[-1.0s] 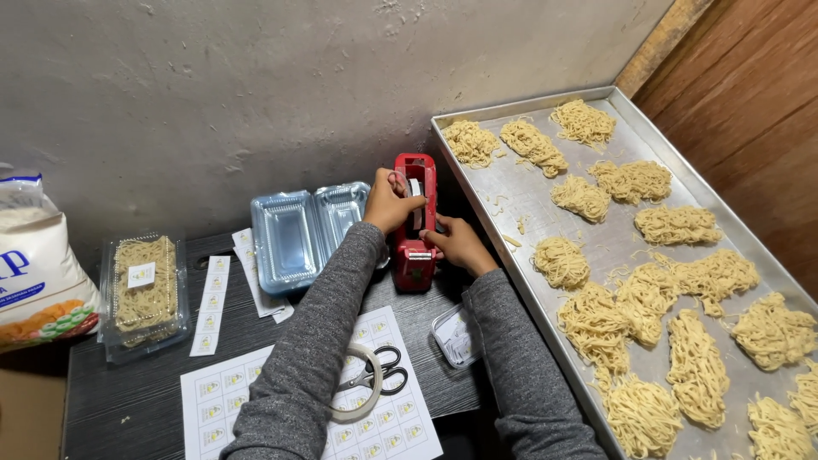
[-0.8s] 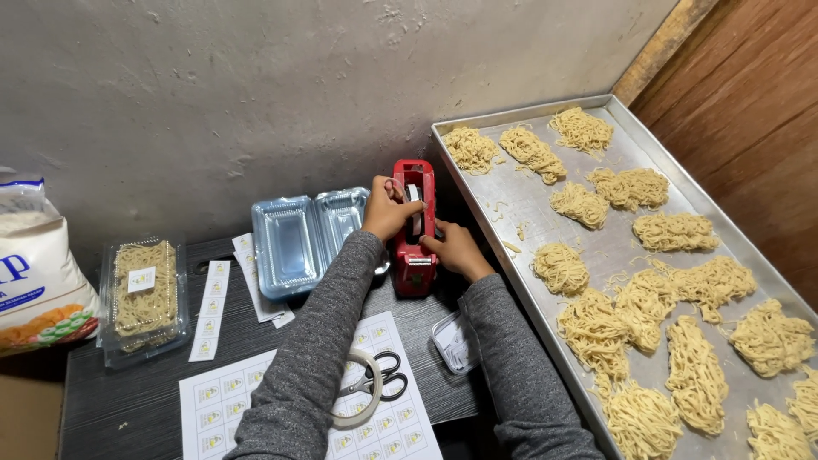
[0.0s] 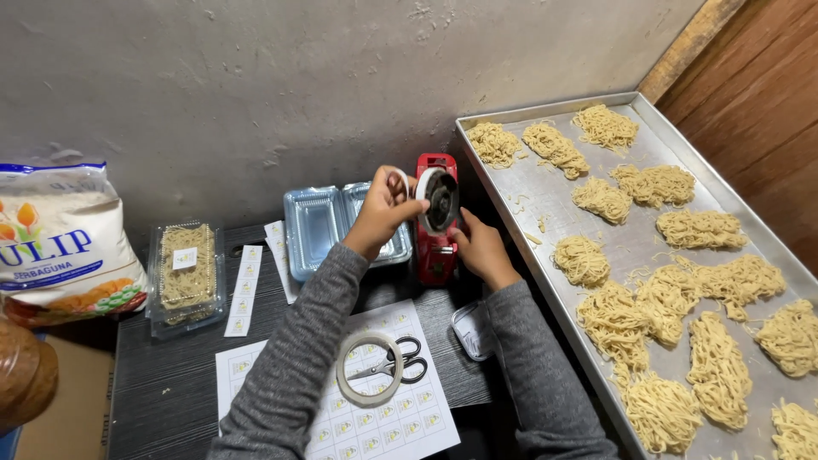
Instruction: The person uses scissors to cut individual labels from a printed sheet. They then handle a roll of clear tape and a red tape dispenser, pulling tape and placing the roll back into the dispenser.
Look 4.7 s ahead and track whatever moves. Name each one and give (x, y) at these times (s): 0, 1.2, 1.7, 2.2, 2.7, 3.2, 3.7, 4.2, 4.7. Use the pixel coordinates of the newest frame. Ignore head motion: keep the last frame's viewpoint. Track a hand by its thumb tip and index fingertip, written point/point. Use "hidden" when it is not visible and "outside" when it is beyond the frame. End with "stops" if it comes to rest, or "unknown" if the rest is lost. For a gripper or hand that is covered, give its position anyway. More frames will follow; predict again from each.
black tape dispenser spool: (441, 201) (359, 372) (358, 372) (375, 352) (413, 345) (399, 348) (415, 349) (411, 350) (426, 346)
used white tape roll core: (428, 199) (373, 364) (372, 367) (366, 385) (265, 396) outside outside outside outside
left hand: (428, 204)/(401, 182) (378, 418)/(329, 377) (372, 425)/(340, 371) (372, 405)/(343, 409) (232, 397)/(243, 406) outside/(115, 454) outside outside outside
right hand: (454, 227)/(458, 208) (389, 344)/(361, 340) (389, 368)/(375, 340) (400, 360)/(392, 323) (448, 335)/(393, 320) (420, 334)/(381, 325) (435, 338)/(397, 328) (430, 337)/(395, 328) (442, 334)/(409, 327)

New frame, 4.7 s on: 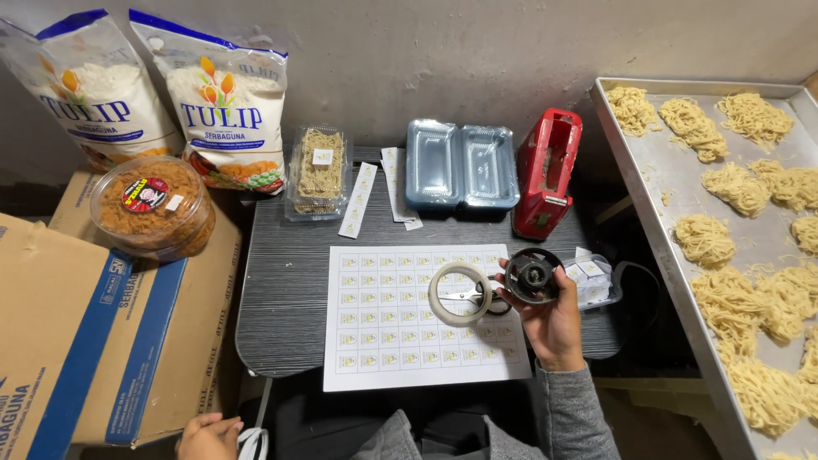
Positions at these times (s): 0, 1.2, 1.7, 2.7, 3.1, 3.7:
black tape dispenser spool: (534, 276) (469, 338) (467, 334) (472, 331) (512, 308) (503, 332)
roll of clear tape: (460, 294) (462, 293) (460, 290) (464, 290) (469, 258) (441, 303)
left hand: (240, 426)/(238, 421) (460, 242)/(467, 245) (425, 255)/(431, 245) (363, 265)/(364, 255) (273, 374)/(198, 360) (465, 346)/(446, 268)
right hand: (558, 267)/(518, 258) (458, 355)/(449, 323) (457, 353)/(446, 322) (464, 348)/(450, 327) (525, 314)/(480, 283) (543, 313)/(460, 305)

